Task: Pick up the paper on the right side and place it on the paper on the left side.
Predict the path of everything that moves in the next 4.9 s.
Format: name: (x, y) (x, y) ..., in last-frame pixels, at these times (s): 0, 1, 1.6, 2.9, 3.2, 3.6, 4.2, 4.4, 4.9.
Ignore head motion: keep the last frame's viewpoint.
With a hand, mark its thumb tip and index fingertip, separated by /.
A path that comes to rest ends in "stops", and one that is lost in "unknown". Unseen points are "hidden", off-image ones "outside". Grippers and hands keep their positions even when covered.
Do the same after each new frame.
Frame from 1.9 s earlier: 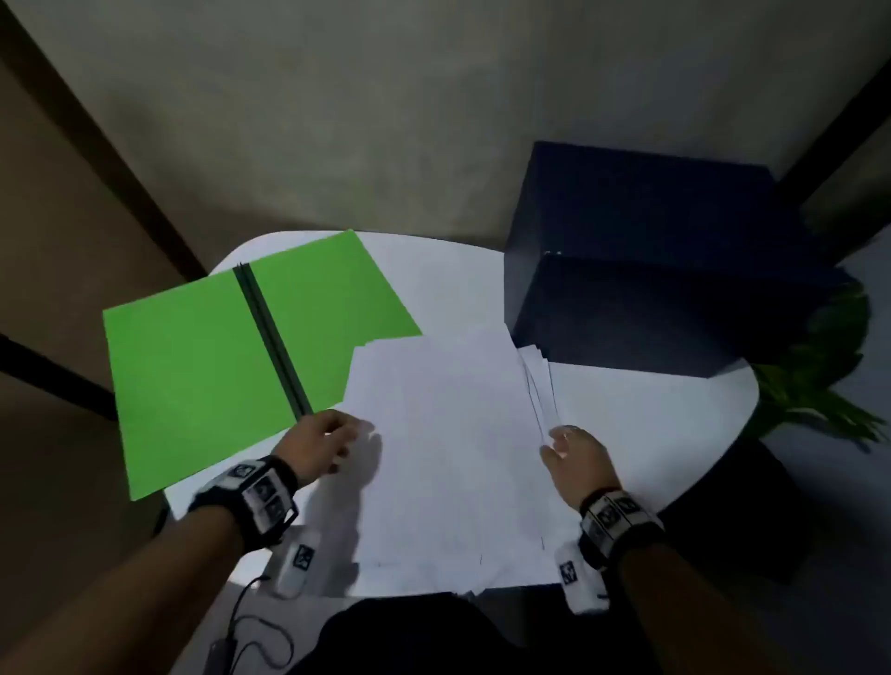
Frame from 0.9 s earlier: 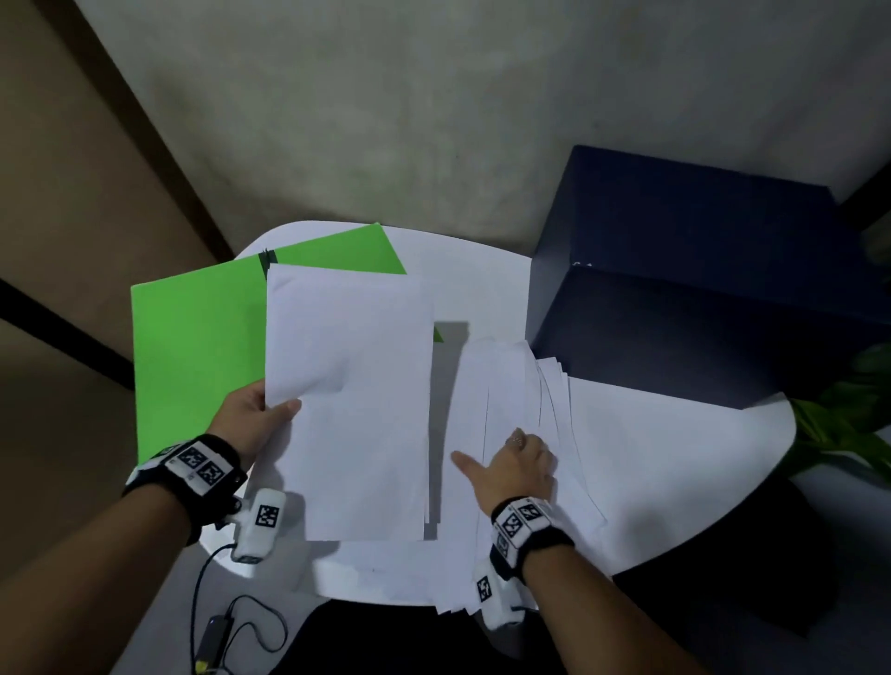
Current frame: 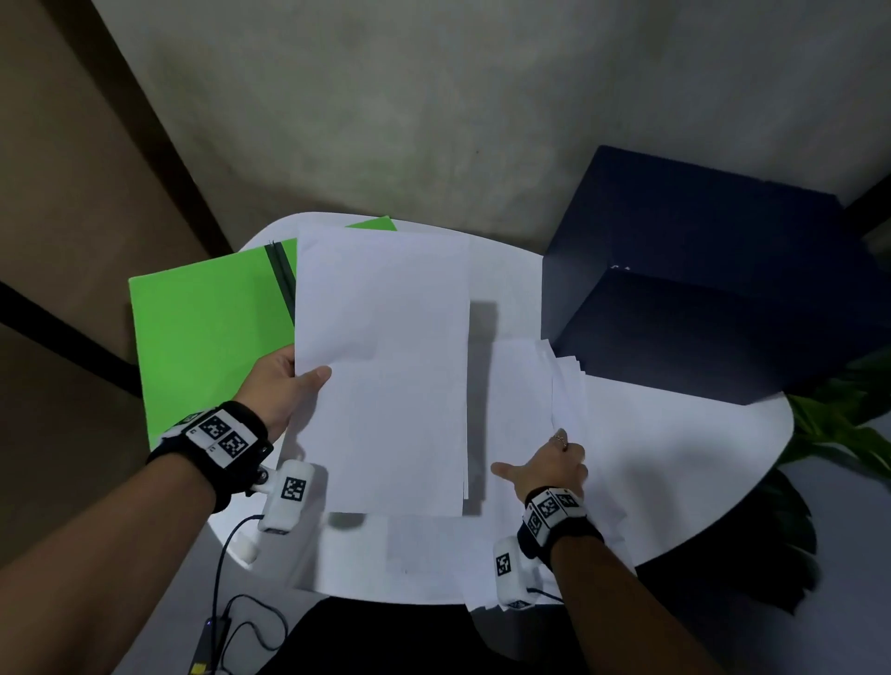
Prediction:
stack of white paper: (383, 372) (404, 458) (421, 441) (358, 400) (368, 397) (379, 404) (364, 443) (410, 445) (396, 426)
loose white paper sheets: (529, 452) (562, 283) (530, 443) (530, 443) (530, 443) (516, 427) (465, 389) (532, 429) (532, 429)
left hand: (326, 375)/(337, 355) (360, 433)/(364, 416) (366, 434)/(347, 405) (292, 417)/(288, 378) (303, 415)/(297, 372) (312, 422)/(308, 383) (350, 427)/(348, 430) (332, 393)/(331, 423) (333, 417)/(328, 392)
right hand: (494, 466)/(563, 435) (616, 315)/(632, 297) (510, 442)/(532, 434) (482, 434)/(486, 442) (508, 430)/(551, 400) (527, 417)/(553, 399) (516, 341)/(520, 355) (480, 409)/(487, 399) (488, 441)/(544, 429)

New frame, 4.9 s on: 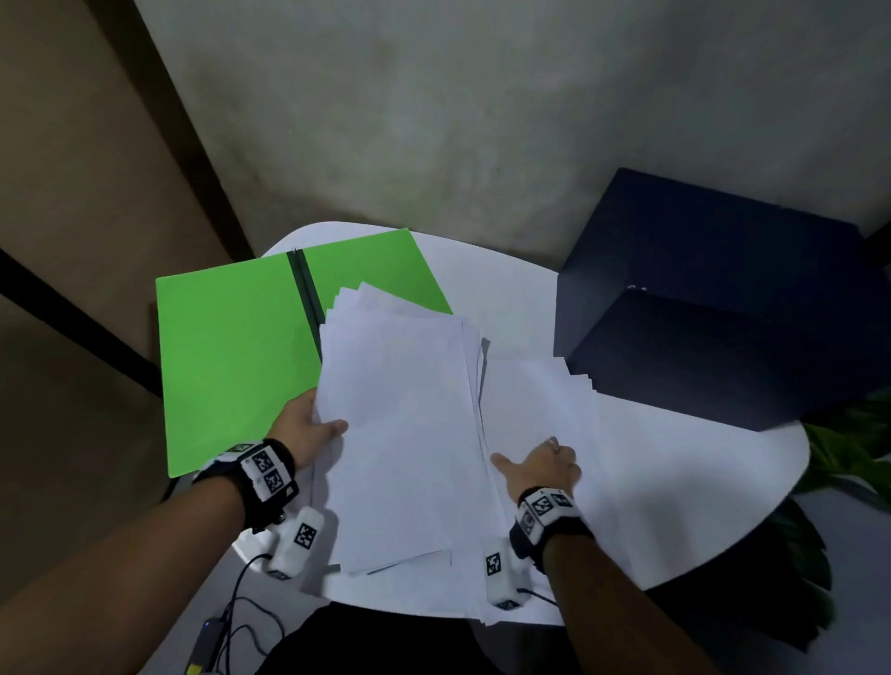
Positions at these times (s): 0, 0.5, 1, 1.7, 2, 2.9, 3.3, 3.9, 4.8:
stack of white paper: (406, 434) (397, 434) (398, 437) (395, 436) (403, 453) (420, 410) (436, 334) (423, 368) (388, 405)
loose white paper sheets: (536, 445) (520, 452) (516, 444) (518, 450) (553, 335) hidden hidden hidden (532, 419)
left hand: (346, 422)/(341, 397) (336, 424)/(333, 399) (339, 427)/(333, 403) (337, 428)/(333, 406) (344, 440)/(337, 414) (361, 404)/(358, 376) (366, 327)/(344, 312) (386, 386)/(368, 378) (351, 391)/(310, 409)
right hand: (497, 454)/(553, 446) (557, 447)/(564, 443) (563, 435)/(568, 420) (528, 453)/(555, 440) (609, 348)/(620, 336) (478, 415)/(529, 379) (516, 339)/(548, 297) (462, 413)/(483, 392) (553, 438)/(576, 420)

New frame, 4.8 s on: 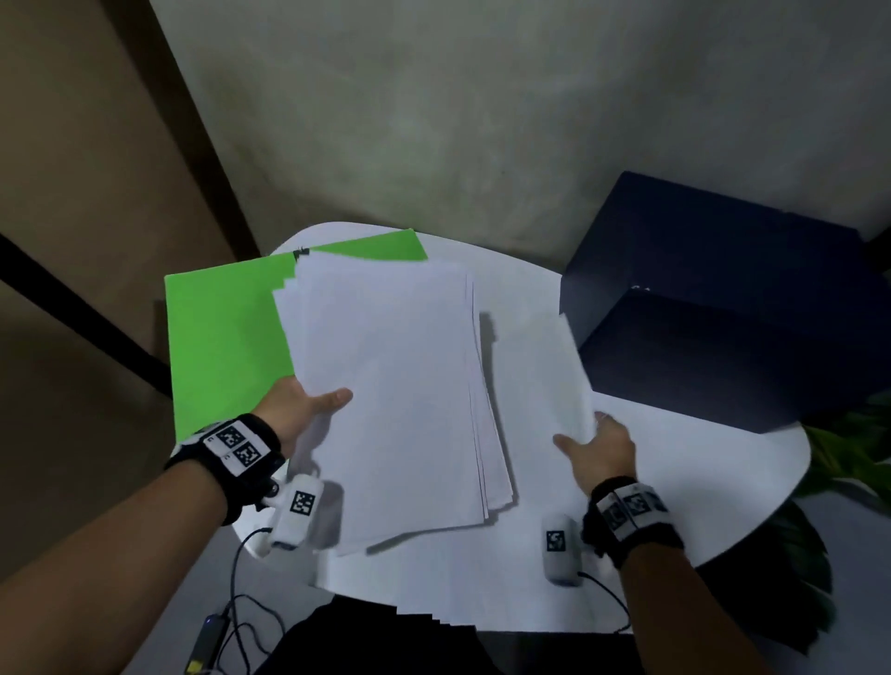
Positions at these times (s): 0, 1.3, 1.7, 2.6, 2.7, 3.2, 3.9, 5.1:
stack of white paper: (394, 401) (383, 444) (386, 447) (384, 446) (383, 447) (366, 481) (403, 449) (423, 437)
loose white paper sheets: (536, 418) (528, 481) (528, 481) (529, 470) (539, 432) (471, 374) (544, 480) (522, 433)
left hand: (359, 387)/(318, 404) (330, 426)/(323, 405) (333, 426)/(325, 406) (330, 425)/(321, 407) (330, 427)/(320, 410) (341, 424)/(336, 421) (344, 427)/(319, 414) (364, 429)/(339, 427)
right hand: (557, 436)/(579, 419) (553, 480)/(592, 465) (540, 471)/(582, 456) (570, 449)/(595, 435) (596, 408)/(609, 398) (541, 352)/(542, 345) (482, 413)/(508, 402) (534, 430)/(541, 419)

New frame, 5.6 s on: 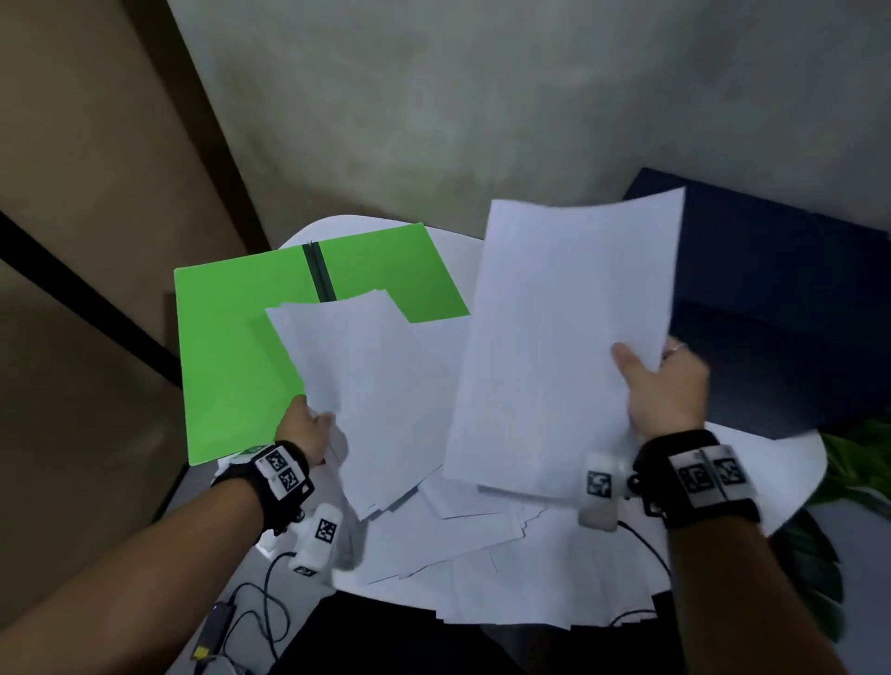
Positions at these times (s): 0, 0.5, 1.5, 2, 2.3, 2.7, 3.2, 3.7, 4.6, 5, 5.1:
stack of white paper: (379, 411) (418, 434) (428, 444) (399, 435) (393, 436) (394, 437) (392, 443) (382, 439) (394, 433) (404, 445) (415, 450)
loose white paper sheets: (564, 348) (559, 469) (559, 469) (527, 471) (527, 478) (523, 479) (588, 258) (478, 415) (513, 465) (593, 352) (601, 316)
left hand: (329, 415)/(319, 414) (347, 417)/(339, 409) (383, 422)/(345, 428) (351, 412)/(335, 399) (343, 412)/(326, 405) (340, 415)/(320, 409) (344, 415)/(313, 403) (314, 368)/(313, 392) (345, 416)/(312, 401) (354, 417)/(327, 394) (373, 422)/(351, 399)
right hand: (616, 347)/(622, 342) (487, 402)/(494, 387) (545, 462)/(600, 445) (557, 464)/(581, 455) (547, 473)/(595, 453) (537, 468)/(571, 459) (601, 306)/(625, 261) (509, 387)/(534, 374) (512, 458)/(539, 459) (640, 353)/(670, 334) (663, 326)/(696, 306)

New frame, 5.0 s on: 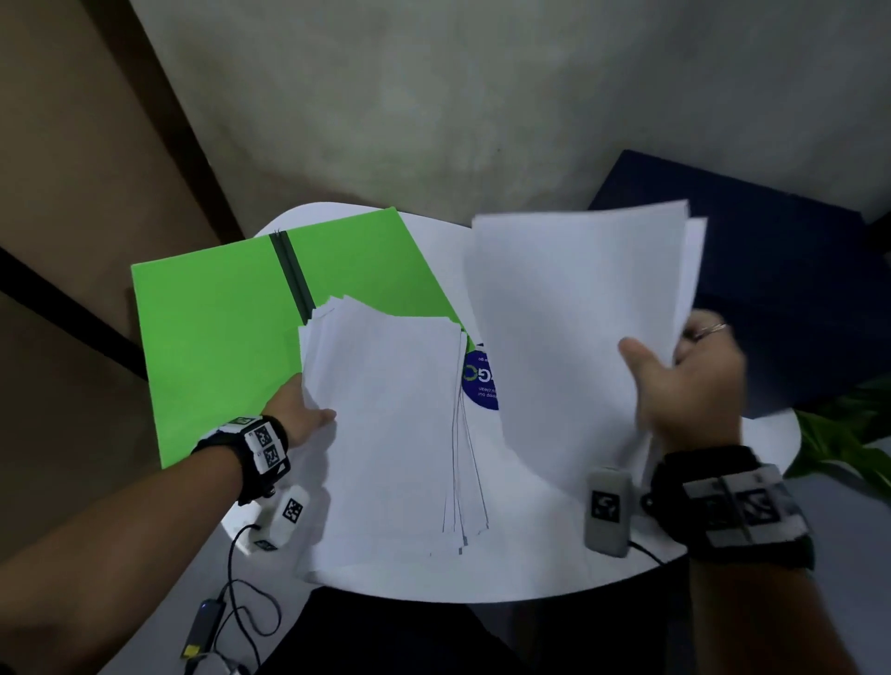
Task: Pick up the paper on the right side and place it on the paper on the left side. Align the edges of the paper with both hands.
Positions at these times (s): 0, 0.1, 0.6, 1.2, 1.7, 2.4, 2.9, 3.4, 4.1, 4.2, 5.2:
stack of white paper: (390, 438) (401, 443) (443, 437) (436, 439) (446, 392) (476, 361) (475, 362) (484, 361) stops
loose white paper sheets: (578, 341) (585, 304) hidden hidden hidden hidden hidden hidden hidden hidden hidden
left hand: (337, 412)/(308, 389) (356, 416)/(334, 394) (364, 379)/(355, 398) (399, 388)/(373, 407) (400, 373)/(390, 350) (409, 327)/(400, 316) (371, 270)/(402, 260) (422, 210)/(408, 226) (402, 229)/(410, 241) (405, 228)/(421, 226) (447, 281)/(421, 263)
right hand: (624, 340)/(654, 320) (647, 313)/(681, 293) (514, 403)/(530, 394) (512, 428)/(511, 422) (502, 397)/(551, 363) (545, 367)/(565, 347) (577, 326)/(597, 303) (583, 310)/(578, 309) (582, 321)/(579, 306) (551, 331)/(568, 308) (546, 341)/(563, 320)

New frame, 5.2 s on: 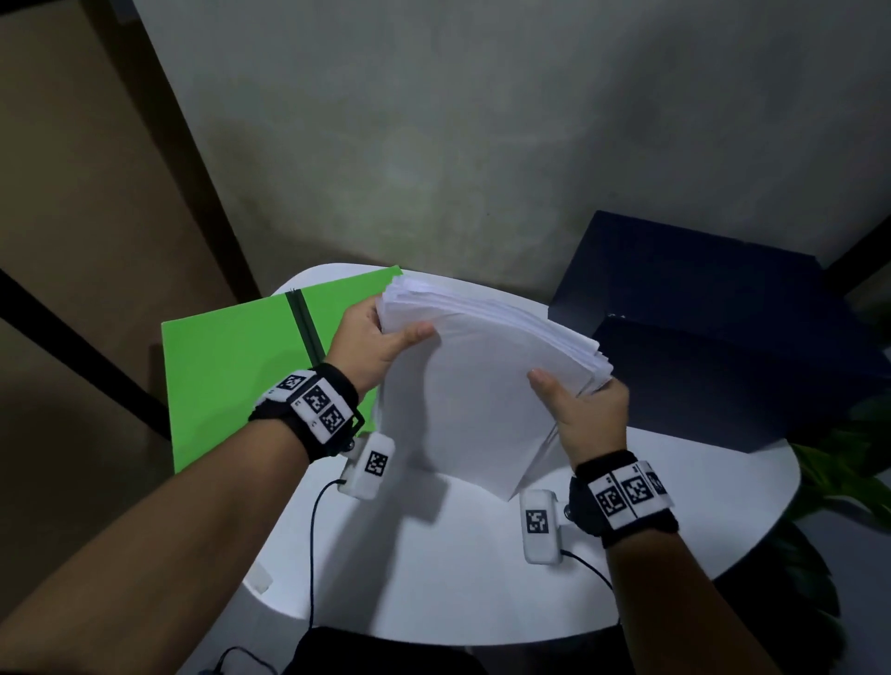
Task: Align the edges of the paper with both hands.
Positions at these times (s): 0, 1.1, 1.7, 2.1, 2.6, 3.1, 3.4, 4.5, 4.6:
stack of white paper: (476, 387) (475, 404) (471, 402) (482, 404) (492, 337) (479, 392) stops
left hand: (441, 322)/(419, 310) (402, 289)/(407, 284) (455, 329)/(454, 296) (442, 348)/(438, 320) (433, 299)/(428, 286) (444, 366)/(421, 338) (442, 333)/(413, 310) (446, 342)/(422, 311) (459, 360)/(431, 320)
right hand: (531, 374)/(546, 355) (560, 351)/(557, 350) (542, 365)/(554, 351) (534, 385)/(551, 370) (553, 349)/(563, 337) (529, 398)/(547, 389) (567, 353)/(573, 347) (538, 393)/(581, 354) (530, 401)/(561, 373)

